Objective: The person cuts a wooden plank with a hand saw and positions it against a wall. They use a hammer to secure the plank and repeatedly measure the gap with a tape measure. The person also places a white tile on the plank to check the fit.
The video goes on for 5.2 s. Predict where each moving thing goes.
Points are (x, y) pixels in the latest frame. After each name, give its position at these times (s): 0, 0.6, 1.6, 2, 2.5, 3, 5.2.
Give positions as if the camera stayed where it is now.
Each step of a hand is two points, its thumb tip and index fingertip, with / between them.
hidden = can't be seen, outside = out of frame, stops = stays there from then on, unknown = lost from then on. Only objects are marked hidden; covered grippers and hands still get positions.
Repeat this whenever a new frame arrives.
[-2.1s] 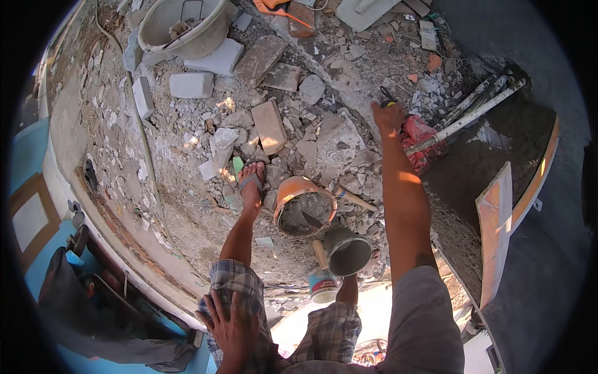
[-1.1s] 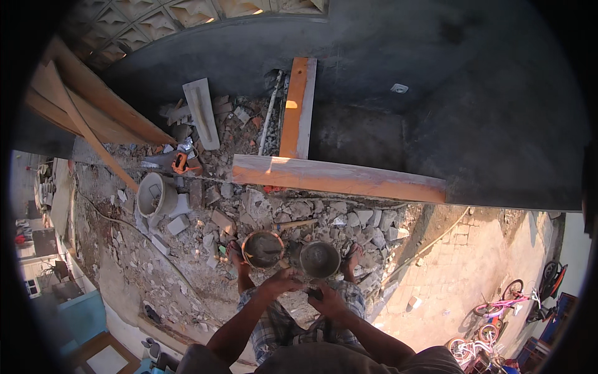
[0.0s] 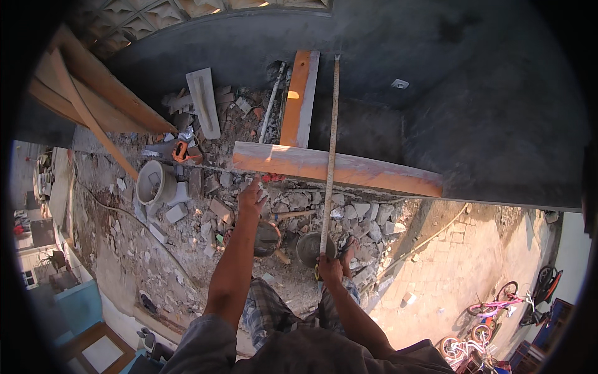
yellow and black tape measure: (320, 271) (315, 267) (311, 265) (312, 263) (338, 283) hidden hidden
left hand: (258, 175)/(255, 181) (264, 167)/(264, 170) (265, 168)/(265, 168) (265, 168)/(266, 169) (243, 255)/(228, 251) (242, 296)/(224, 281) unknown
right hand: (322, 253)/(321, 258) (316, 251)/(316, 257) (313, 251)/(312, 258) (316, 250)/(312, 258) (329, 296)/(346, 270) (262, 220)/(272, 205) (420, 199)/(413, 198)

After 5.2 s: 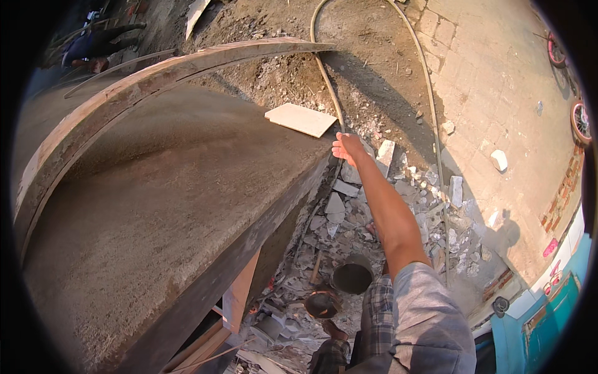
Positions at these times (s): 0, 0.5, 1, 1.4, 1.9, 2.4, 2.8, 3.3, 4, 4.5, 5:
white tile with chipped corner: (301, 119) (300, 121) (346, 119) (446, 245) (312, 368) outside outside (225, 321) (216, 247) (223, 246) (224, 246)
right hand: (337, 132)/(337, 137) (319, 125)/(320, 128) (354, 134)/(354, 134) (433, 250)/(432, 241) (334, 372)/(336, 365) outside outside/(221, 360) (206, 318)/(216, 302) (199, 244)/(219, 226) (208, 242)/(229, 224) (212, 240)/(233, 224)

